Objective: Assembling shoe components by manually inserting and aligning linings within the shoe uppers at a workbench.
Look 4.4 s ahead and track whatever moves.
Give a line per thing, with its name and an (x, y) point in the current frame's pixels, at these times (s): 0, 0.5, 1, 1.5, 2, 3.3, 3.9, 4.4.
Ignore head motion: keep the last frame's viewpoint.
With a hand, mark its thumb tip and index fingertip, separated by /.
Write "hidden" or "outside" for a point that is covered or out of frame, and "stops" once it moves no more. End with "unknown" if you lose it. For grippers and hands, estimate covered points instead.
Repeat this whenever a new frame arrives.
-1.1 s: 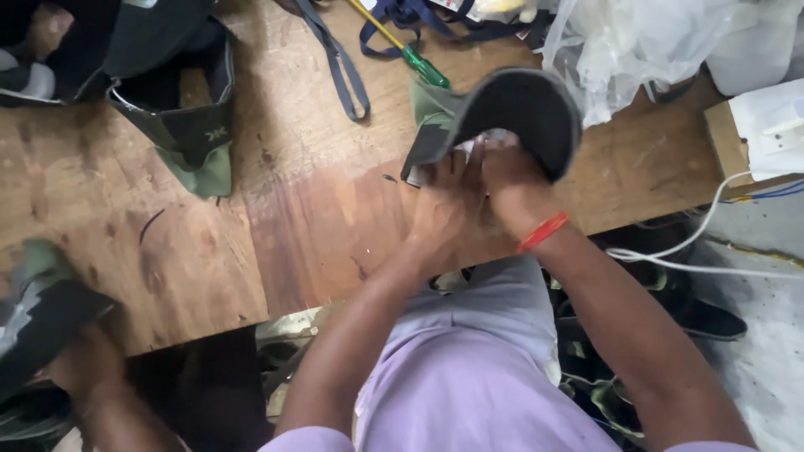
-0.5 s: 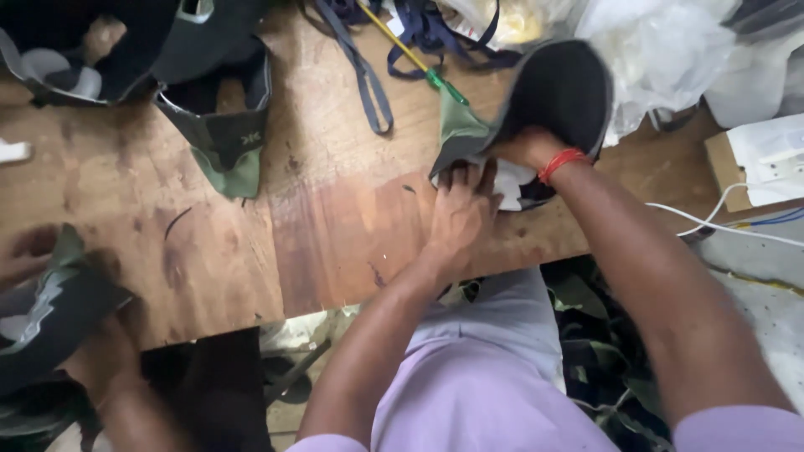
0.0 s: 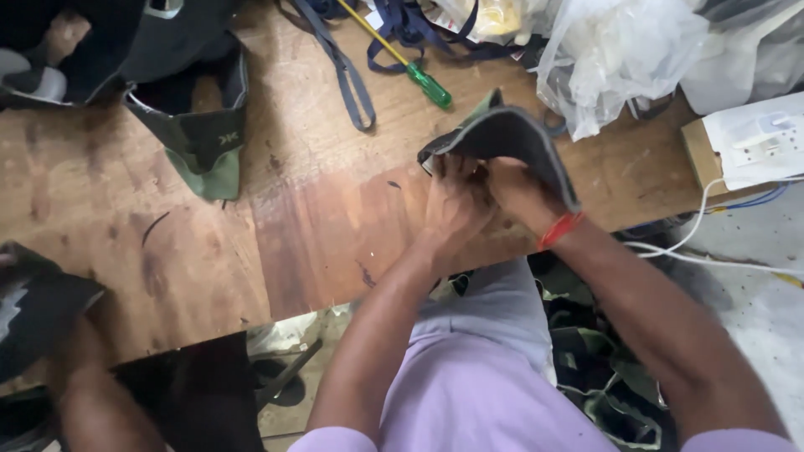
black and green shoe upper: (500, 141) (510, 162) (520, 179) (477, 148) (467, 162) (476, 170) (470, 159) (471, 186)
left hand: (491, 192)/(484, 169) (490, 220)/(487, 188) (496, 197)/(499, 189) (460, 191)/(458, 183) (455, 215)/(457, 186) (469, 176)/(463, 183) (473, 172)/(470, 169) (453, 205)/(470, 185)
right hand: (491, 177)/(487, 170) (484, 185)/(491, 189) (479, 207)/(484, 198) (498, 217)/(487, 200) (486, 196)/(480, 178) (493, 196)/(483, 174) (491, 196)/(482, 174) (493, 209)/(475, 174)

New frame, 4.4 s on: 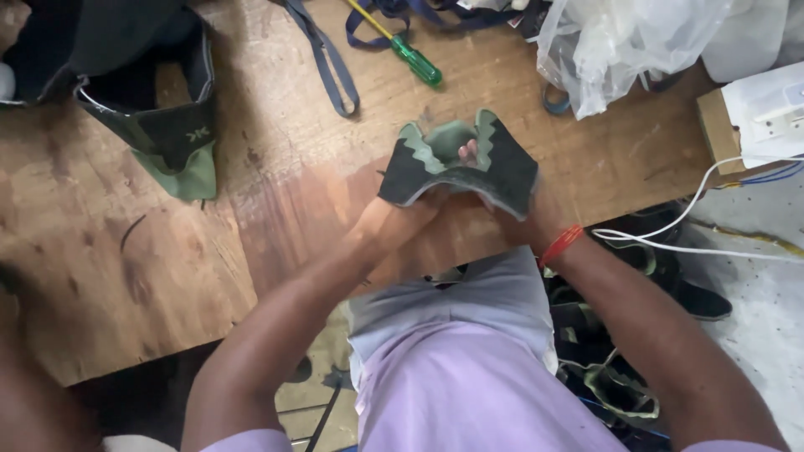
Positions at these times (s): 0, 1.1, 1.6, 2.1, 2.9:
black and green shoe upper: (460, 166) (472, 149) (376, 149) (393, 148) (438, 143)
left hand: (441, 187)/(459, 166) (415, 196)/(420, 184) (402, 160)/(395, 135) (406, 164)/(409, 138) (437, 131)/(438, 106)
right hand: (483, 190)/(464, 152) (444, 183)/(441, 172) (433, 158)/(433, 146) (446, 163)/(441, 139) (477, 150)/(475, 130)

